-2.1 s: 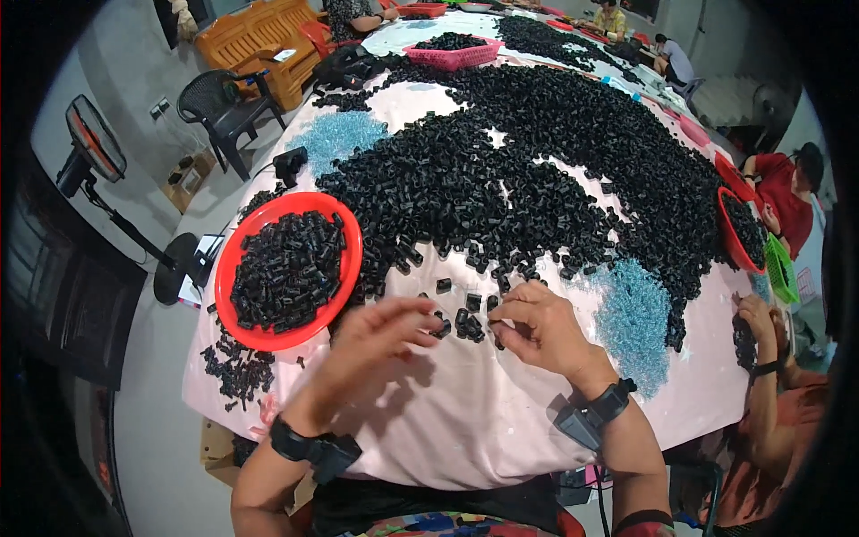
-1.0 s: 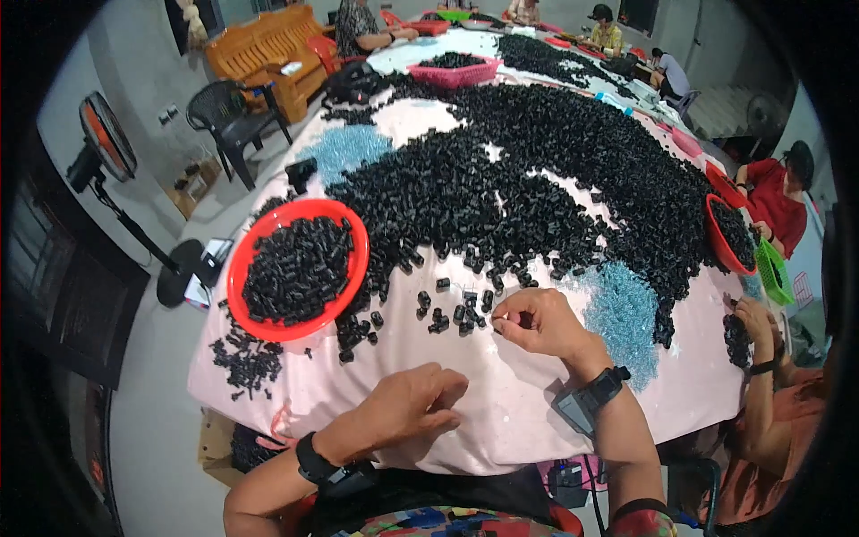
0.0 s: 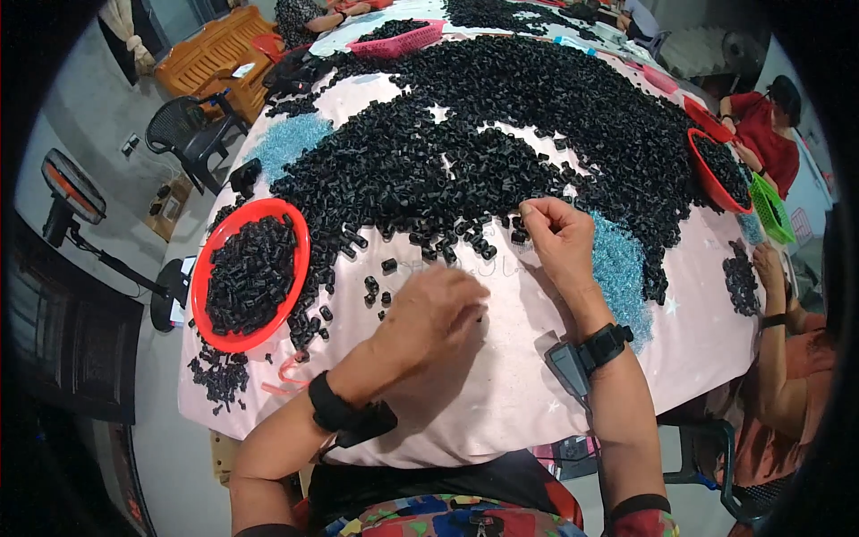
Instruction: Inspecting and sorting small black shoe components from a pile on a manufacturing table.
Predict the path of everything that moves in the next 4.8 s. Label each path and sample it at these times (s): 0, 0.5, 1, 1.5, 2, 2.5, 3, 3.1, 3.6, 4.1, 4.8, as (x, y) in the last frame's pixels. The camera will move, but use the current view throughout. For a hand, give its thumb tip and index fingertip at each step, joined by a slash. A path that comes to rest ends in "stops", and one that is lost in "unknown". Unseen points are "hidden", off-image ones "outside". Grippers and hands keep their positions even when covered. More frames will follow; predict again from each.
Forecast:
small black plastic component: hidden hidden hidden hidden hidden hidden hidden hidden (424, 307) (434, 297) (426, 284)
left hand: (478, 315)/(489, 291) (540, 285)/(549, 250) (437, 338)/(453, 305) (428, 317)/(443, 285) (418, 305)/(429, 285) (449, 305)/(439, 302) (424, 281)/(424, 307) (433, 285)/(435, 307) (429, 315)/(422, 302) (433, 305)/(434, 282) (420, 282)/(435, 272)
right hand: (526, 208)/(523, 209) (566, 191)/(560, 187) (521, 245)/(524, 247) (506, 273)/(504, 268) (498, 283)/(500, 273) (461, 309)/(462, 297) (504, 263)/(499, 250) (482, 279)/(481, 261) (464, 293)/(459, 291) (466, 287)/(457, 275) (464, 295)/(455, 282)

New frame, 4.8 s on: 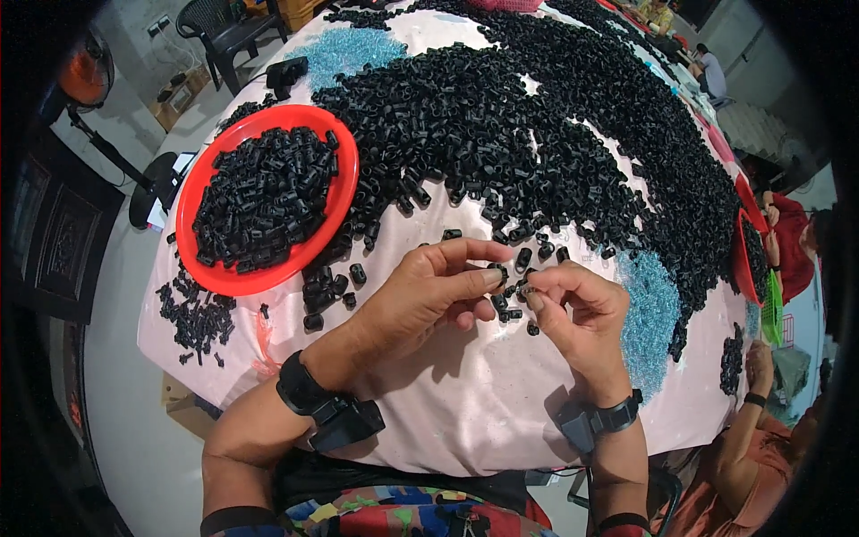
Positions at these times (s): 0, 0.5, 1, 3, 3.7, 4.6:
small black plastic component: (497, 275) (510, 288) (511, 290) (508, 289) (507, 286) (506, 302)
left hand: (495, 273)/(507, 263) (497, 282)/(507, 278) (496, 288)/(511, 285) (499, 290)/(509, 284) (499, 292)/(506, 281) (503, 305)/(505, 304)
right hand: (531, 300)/(528, 283) (530, 303)/(528, 293) (532, 301)/(520, 275) (521, 298)/(515, 271) (523, 296)/(516, 273) (523, 308)/(517, 293)

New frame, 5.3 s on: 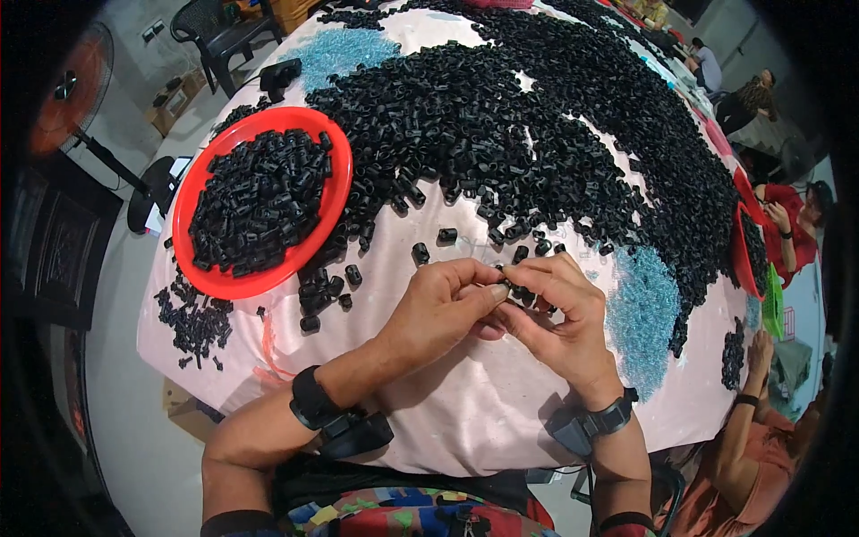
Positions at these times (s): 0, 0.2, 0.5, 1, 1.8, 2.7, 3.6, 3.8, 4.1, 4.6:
small black plastic component: (507, 287) (509, 289) (508, 291) (512, 291) (510, 297) (520, 294) (443, 232) hidden hidden hidden
left hand: (501, 288)/(508, 286) (503, 288)/(513, 289) (500, 285)/(512, 290) (504, 285)/(520, 290) (501, 286)/(523, 305) (506, 297)/(517, 302) (432, 225)/(444, 233) (286, 177)/(306, 180) (239, 169)/(258, 165) (465, 296)/(473, 278)
right hand: (507, 311)/(508, 274) (504, 313)/(508, 274) (500, 315)/(505, 273) (502, 315)/(505, 268) (503, 315)/(504, 267) (505, 316)/(510, 266) (528, 286)/(537, 270) (525, 287)/(537, 283) (527, 280)/(530, 249) (570, 254)/(567, 263)

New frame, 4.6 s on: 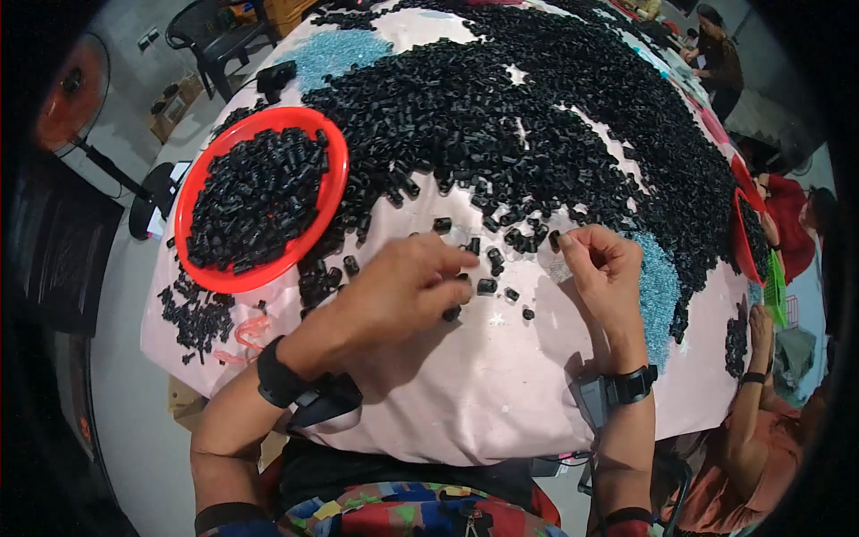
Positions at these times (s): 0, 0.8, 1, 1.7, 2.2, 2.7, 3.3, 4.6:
small black plastic component: (486, 286) (486, 286) (492, 298) (491, 287) (494, 265) (504, 274) (485, 256) (501, 275)
left hand: (461, 284)/(469, 266) (463, 280)/(468, 263) (477, 294)/(488, 278) (489, 295)/(503, 275) (491, 259)/(515, 260) (501, 279)/(514, 256) (478, 256)/(490, 244) (493, 280)/(501, 272)
right hand: (565, 241)/(562, 250) (547, 280)/(550, 271) (550, 268)/(547, 259) (530, 270)/(530, 268) (532, 267)/(528, 254) (517, 280)/(510, 259) (507, 285)/(502, 268) (515, 283)/(509, 267)

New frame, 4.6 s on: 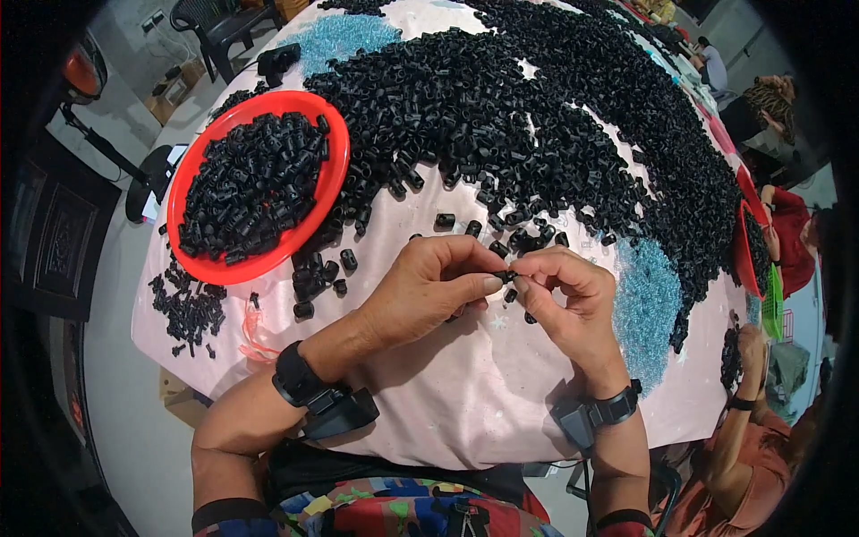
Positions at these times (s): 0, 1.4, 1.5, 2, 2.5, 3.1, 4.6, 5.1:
small black plastic component: (505, 277) (506, 286) (504, 285) (508, 285) (513, 285) (512, 279) (533, 277) (525, 284)
left hand: (497, 281)/(505, 273) (498, 278)/(504, 278) (499, 275)/(505, 278) (503, 277)/(513, 283) (507, 284)/(518, 308) (512, 277)/(525, 299) (494, 251)/(515, 267) (510, 276)/(526, 299)
right hand: (519, 284)/(513, 268) (505, 302)/(502, 267) (499, 306)/(501, 266) (499, 304)/(502, 258) (503, 303)/(507, 259) (501, 305)/(505, 252) (512, 294)/(521, 253) (508, 304)/(515, 259)

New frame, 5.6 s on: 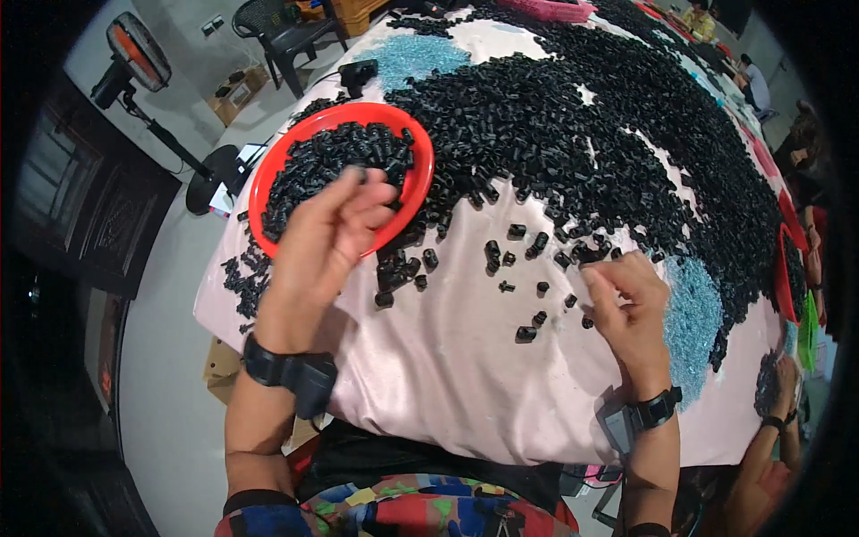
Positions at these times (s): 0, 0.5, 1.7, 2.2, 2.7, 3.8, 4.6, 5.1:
small black plastic cylinder: (526, 334) (526, 334) (532, 285) (560, 293) (560, 293) (560, 293) hidden hidden
small black plastic component: (537, 246) (537, 246) (537, 246) (539, 243) (536, 253) (541, 263) (566, 287) (564, 288)
left hand: (350, 170)/(381, 181) (508, 269)/(513, 267) (529, 294)/(532, 279) (526, 260)/(535, 243) (535, 262)/(534, 241) (538, 282)/(546, 262) (560, 297)/(566, 284) (556, 294)/(562, 281)
right hand: (588, 282)/(588, 272) (587, 288)/(582, 275) (600, 290)/(603, 285) (600, 283)/(597, 275) (595, 285)/(591, 271) (590, 297)/(587, 281) (580, 299)/(572, 271) (577, 296)/(570, 277)

